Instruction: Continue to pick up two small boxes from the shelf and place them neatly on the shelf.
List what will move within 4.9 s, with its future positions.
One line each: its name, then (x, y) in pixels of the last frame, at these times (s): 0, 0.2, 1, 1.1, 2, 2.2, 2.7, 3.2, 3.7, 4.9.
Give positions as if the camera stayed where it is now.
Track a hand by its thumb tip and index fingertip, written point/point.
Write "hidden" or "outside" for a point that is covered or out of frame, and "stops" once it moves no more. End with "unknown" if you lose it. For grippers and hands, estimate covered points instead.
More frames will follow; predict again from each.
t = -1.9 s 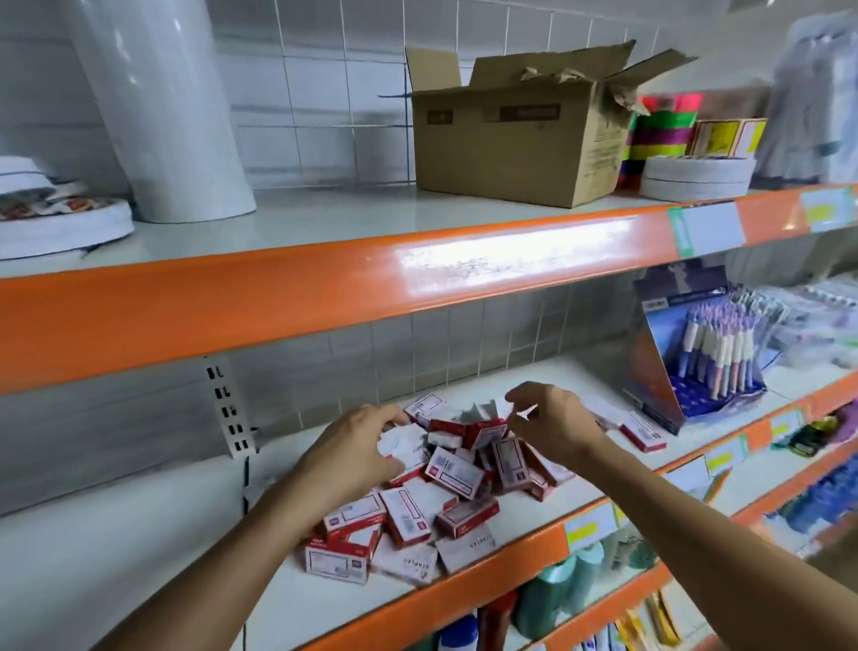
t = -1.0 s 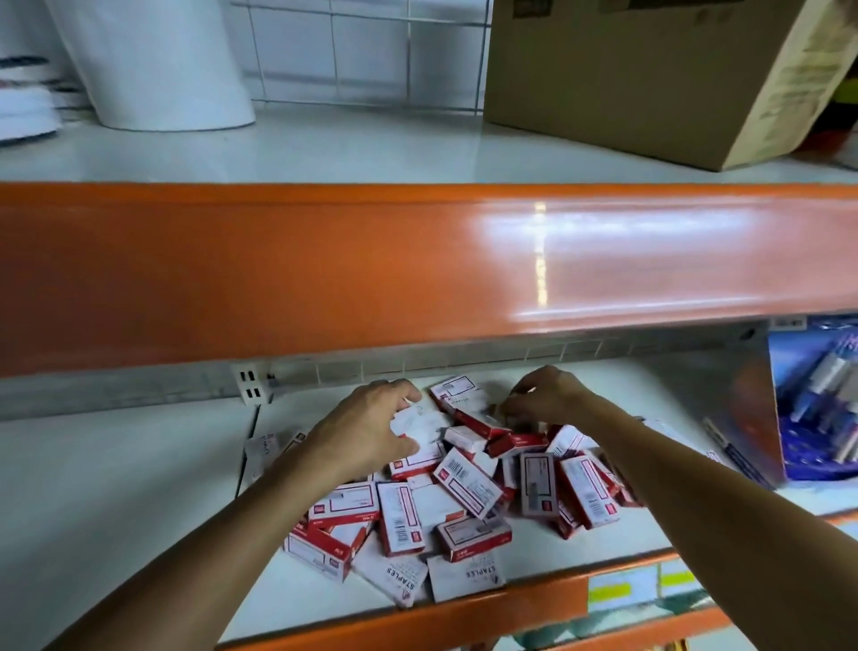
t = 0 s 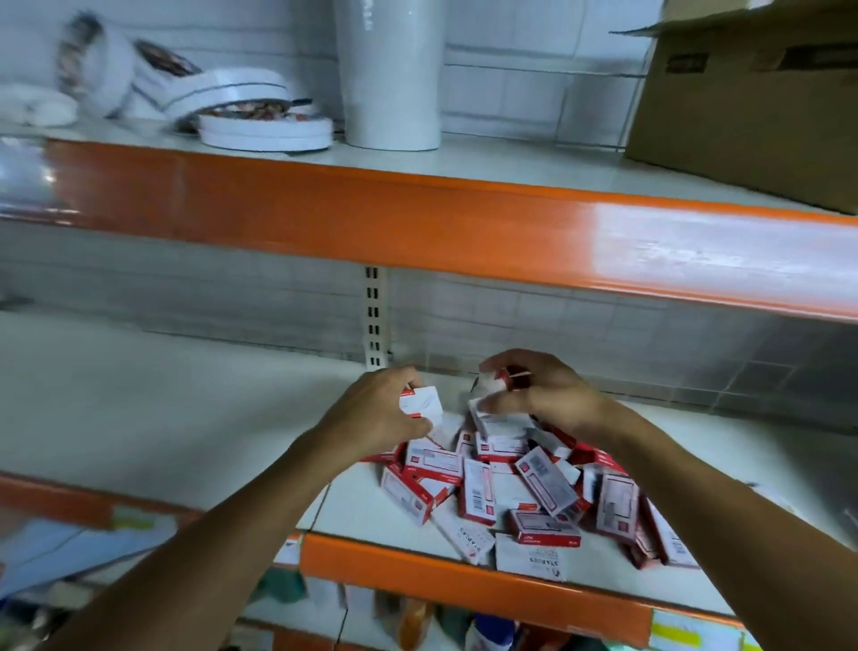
small red and white box: (421, 404) (356, 420) outside outside outside outside outside outside outside outside
small red and white box: (488, 387) (419, 403) (91, 457) (58, 454) outside outside outside outside outside outside
left hand: (435, 422)/(427, 390) (372, 440)/(360, 410) outside outside outside outside outside outside outside outside
right hand: (482, 405)/(481, 370) (418, 431)/(420, 388) (42, 490)/(79, 446) (11, 484)/(41, 447) outside outside outside outside outside outside

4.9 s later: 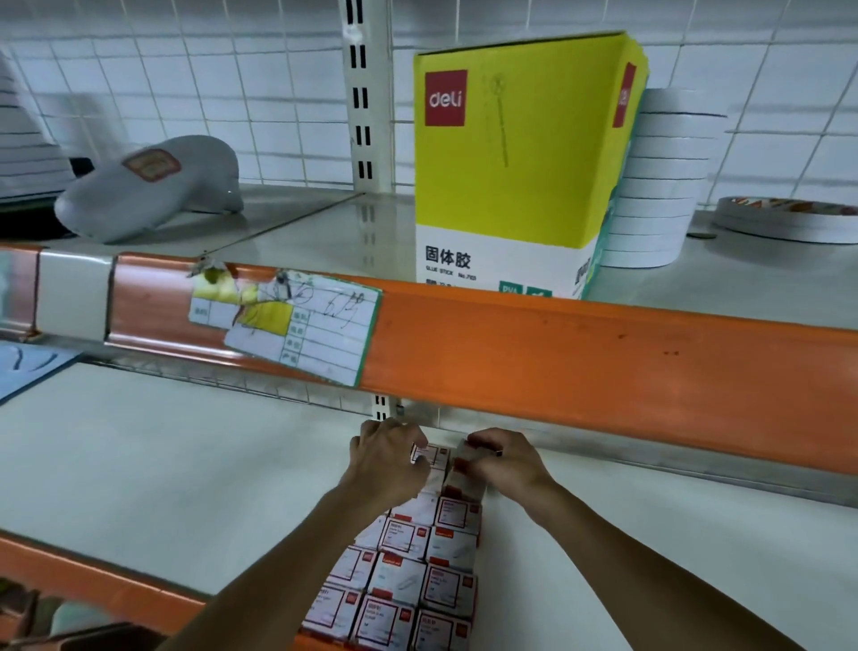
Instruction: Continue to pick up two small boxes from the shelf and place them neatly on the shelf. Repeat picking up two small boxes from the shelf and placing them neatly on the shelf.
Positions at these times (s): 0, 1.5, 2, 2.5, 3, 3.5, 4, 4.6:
left hand: (423, 453)/(426, 437) (427, 470)/(458, 441) (423, 463)/(455, 444) (403, 459)/(438, 454) (549, 519)/(579, 522) outside outside unknown
right hand: (466, 461)/(469, 447) (484, 473)/(478, 455) (483, 473)/(488, 448) (487, 511)/(487, 510) (576, 582)/(567, 555) outside unknown

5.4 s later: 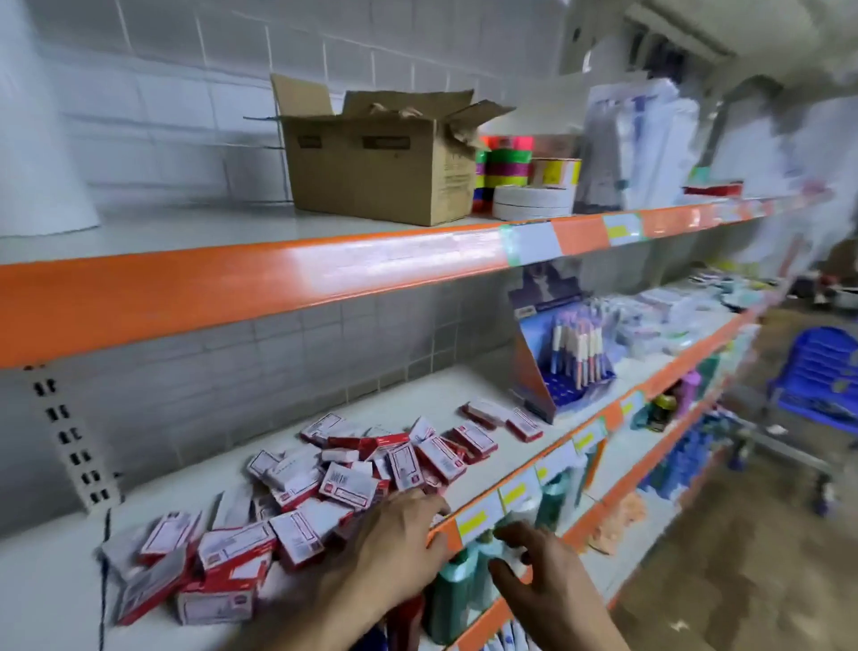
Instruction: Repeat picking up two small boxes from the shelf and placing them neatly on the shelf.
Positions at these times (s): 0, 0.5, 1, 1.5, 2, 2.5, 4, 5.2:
small red and white box: hidden (342, 455) (342, 455) (342, 455) (342, 455) (346, 448) (304, 431) (266, 487)
left hand: (449, 525)/(454, 500) (427, 498)/(420, 479) (312, 521)/(314, 505) (292, 512)/(266, 500) (368, 459)/(330, 438) (354, 442)/(324, 444) (326, 440)/(314, 428) (290, 490)/(269, 495)
right hand: (488, 567)/(487, 534) (500, 495)/(486, 472) (431, 441)/(417, 421) (410, 418)/(403, 401) (374, 451)/(347, 435) (381, 447)/(367, 430) (327, 422)/(318, 395) (357, 518)/(347, 488)

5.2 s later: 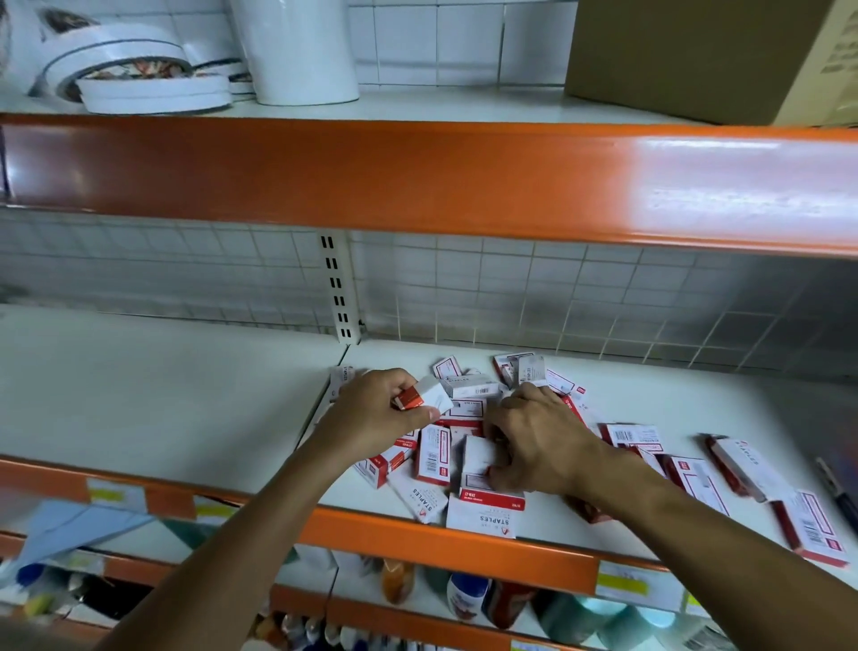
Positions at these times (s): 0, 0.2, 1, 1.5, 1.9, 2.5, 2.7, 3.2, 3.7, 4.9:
small red and white box: (425, 395) (420, 399) (273, 457) outside outside outside outside outside outside outside
small red and white box: (480, 460) (487, 424) (346, 422) (54, 518) outside outside outside outside outside outside
left hand: (437, 411)/(421, 404) (433, 413)/(416, 405) (285, 462)/(280, 445) outside outside outside outside outside outside outside
right hand: (486, 476)/(495, 441) (492, 451)/(495, 419) (341, 434)/(339, 409) (89, 519)/(78, 512) outside outside outside outside outside outside

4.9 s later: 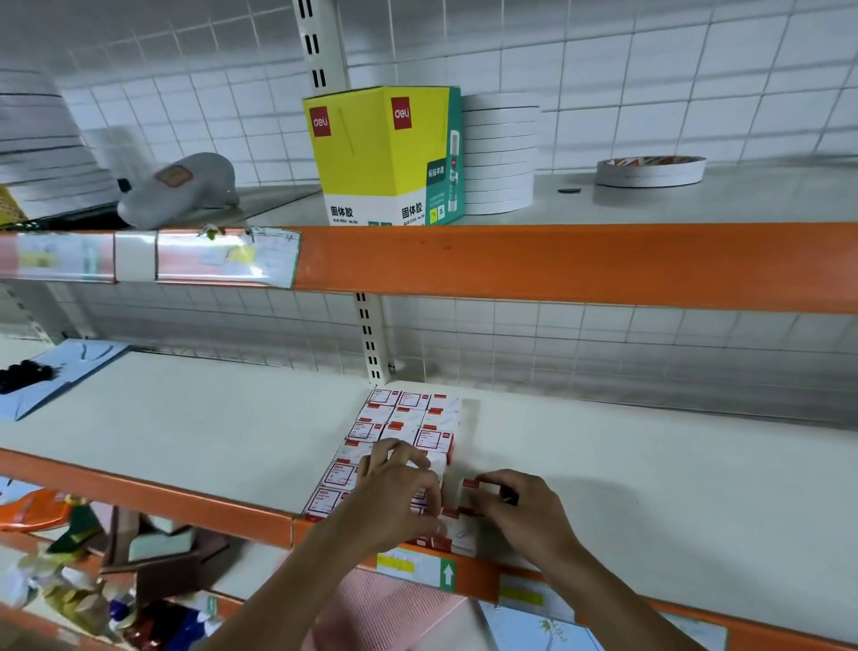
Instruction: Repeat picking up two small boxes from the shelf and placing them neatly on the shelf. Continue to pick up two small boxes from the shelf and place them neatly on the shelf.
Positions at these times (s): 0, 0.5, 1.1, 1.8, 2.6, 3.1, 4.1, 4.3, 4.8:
small red and white box: (477, 495) (456, 499) (466, 509) (466, 509) hidden hidden hidden hidden hidden
left hand: (451, 522)/(438, 507) (454, 518)/(449, 468) (461, 507)/(461, 471) (720, 626)/(725, 586) outside outside outside outside outside
right hand: (472, 487)/(471, 480) (463, 488)/(461, 481) (488, 512)/(493, 489) outside/(752, 632) outside unknown

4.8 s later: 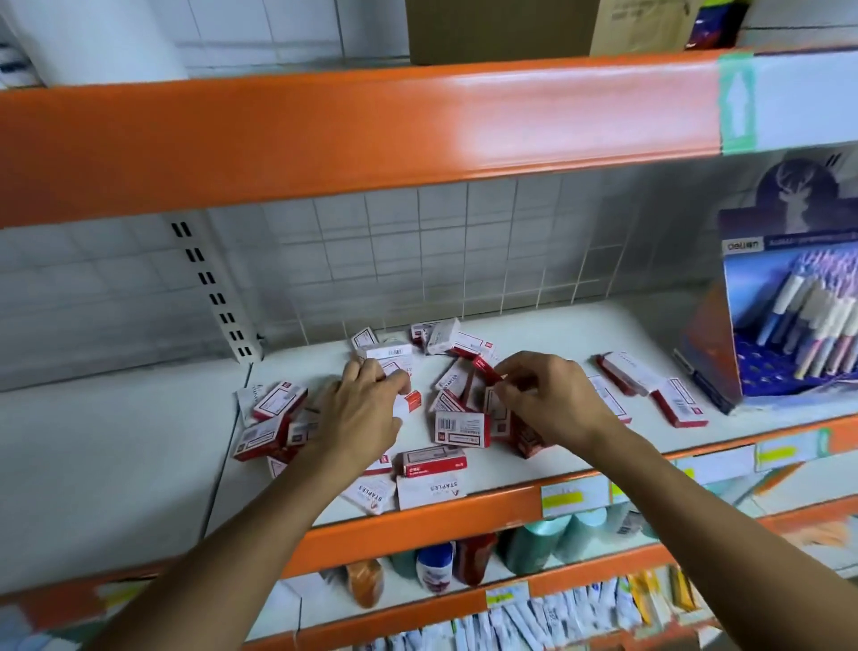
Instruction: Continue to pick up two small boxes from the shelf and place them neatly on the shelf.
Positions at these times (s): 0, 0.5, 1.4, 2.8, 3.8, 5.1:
small red and white box: (406, 403) (406, 403) (402, 410) (233, 399) (220, 414) outside
small red and white box: hidden hidden hidden (317, 419) (304, 403) (53, 508)
left hand: (403, 413)/(410, 380) (396, 416)/(405, 384) (406, 423)/(390, 388) (243, 410)/(229, 384) (222, 431)/(212, 398) outside
right hand: (500, 385)/(493, 372) (534, 352)/(522, 339) (519, 350)/(514, 335) (307, 434)/(302, 399) (282, 408)/(303, 381) (28, 579)/(43, 511)

